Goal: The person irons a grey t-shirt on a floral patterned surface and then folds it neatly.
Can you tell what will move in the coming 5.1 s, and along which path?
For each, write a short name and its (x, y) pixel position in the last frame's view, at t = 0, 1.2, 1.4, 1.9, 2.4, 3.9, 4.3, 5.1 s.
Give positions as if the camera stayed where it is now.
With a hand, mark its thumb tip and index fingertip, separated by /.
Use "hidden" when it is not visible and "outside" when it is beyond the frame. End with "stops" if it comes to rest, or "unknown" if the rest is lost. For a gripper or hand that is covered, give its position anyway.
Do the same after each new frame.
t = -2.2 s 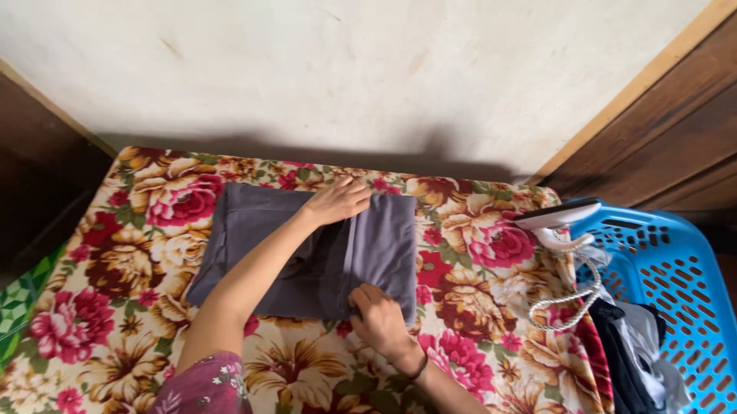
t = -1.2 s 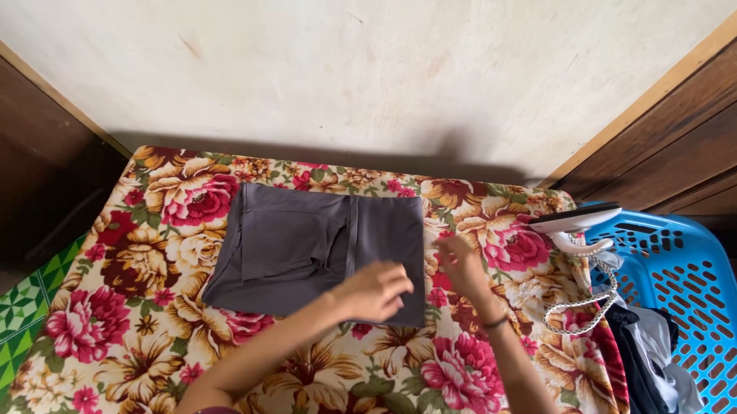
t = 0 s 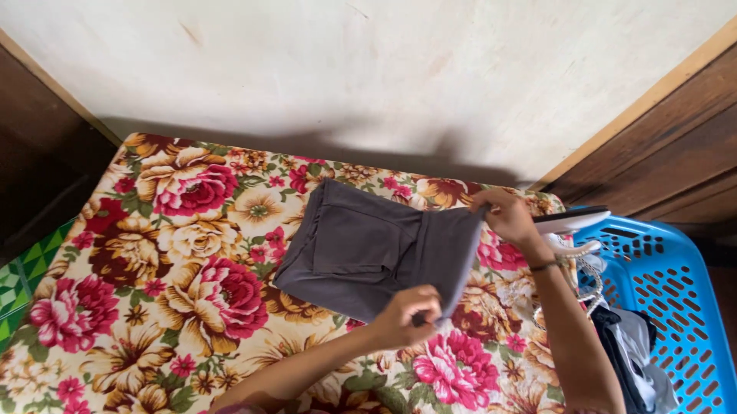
grey t-shirt with white lettering: (374, 255) (341, 254) (346, 249) (424, 206) (373, 253) (387, 252) (388, 253) (387, 247)
left hand: (440, 324)/(425, 325) (295, 280)/(272, 280) (293, 263)/(286, 259) (345, 171)/(347, 172) (321, 190)/(339, 186) (341, 201)/(326, 202) (349, 195)/(340, 196) (340, 238)/(322, 248)
right hand: (483, 213)/(474, 208) (323, 199)/(324, 180) (347, 189)/(349, 174) (432, 281)/(427, 262) (333, 308)/(322, 293) (447, 270)/(453, 267) (445, 214)/(448, 221) (423, 261)/(440, 271)

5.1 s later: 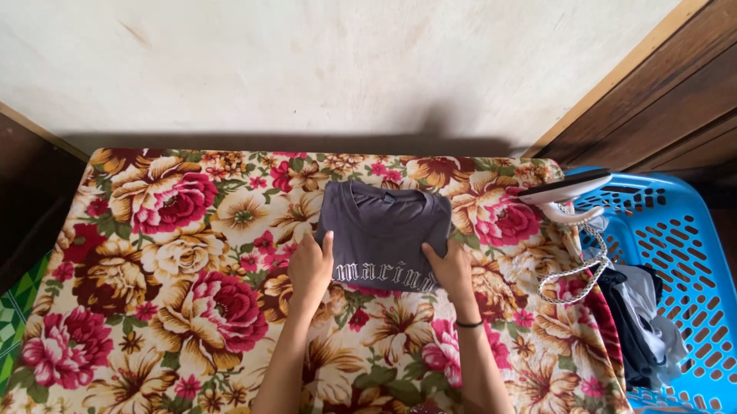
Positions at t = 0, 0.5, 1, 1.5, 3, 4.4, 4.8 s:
grey t-shirt with white lettering: (383, 236) (396, 210) (385, 233) stops
white corded clothes iron: (565, 197) (565, 197) (565, 197) (565, 197) (443, 181) (368, 255) (336, 229)
left hand: (332, 235)/(316, 247) (323, 191)/(330, 207) (334, 253)/(322, 253) (316, 253)/(304, 258) (402, 246)/(401, 222) (327, 243)/(321, 245) (310, 245)/(316, 254)
right hand: (423, 246)/(441, 253) (449, 209)/(451, 185) (446, 240)/(446, 229) (556, 229)/(608, 238) (452, 161)/(455, 144) (373, 247)/(371, 221) (329, 218)/(325, 197)

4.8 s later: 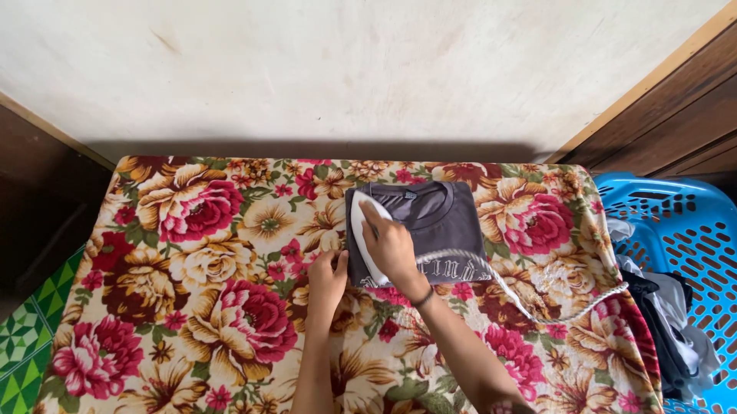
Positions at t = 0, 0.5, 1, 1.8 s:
white corded clothes iron: (371, 237) (372, 207) (544, 219) (583, 219)
left hand: (343, 252)/(348, 261) (360, 256)/(350, 258) (360, 259)/(353, 262) (361, 251)/(351, 256)
right hand: (363, 225)/(359, 204) (357, 188)/(355, 166) (551, 216)/(561, 202) (555, 249)/(588, 251)

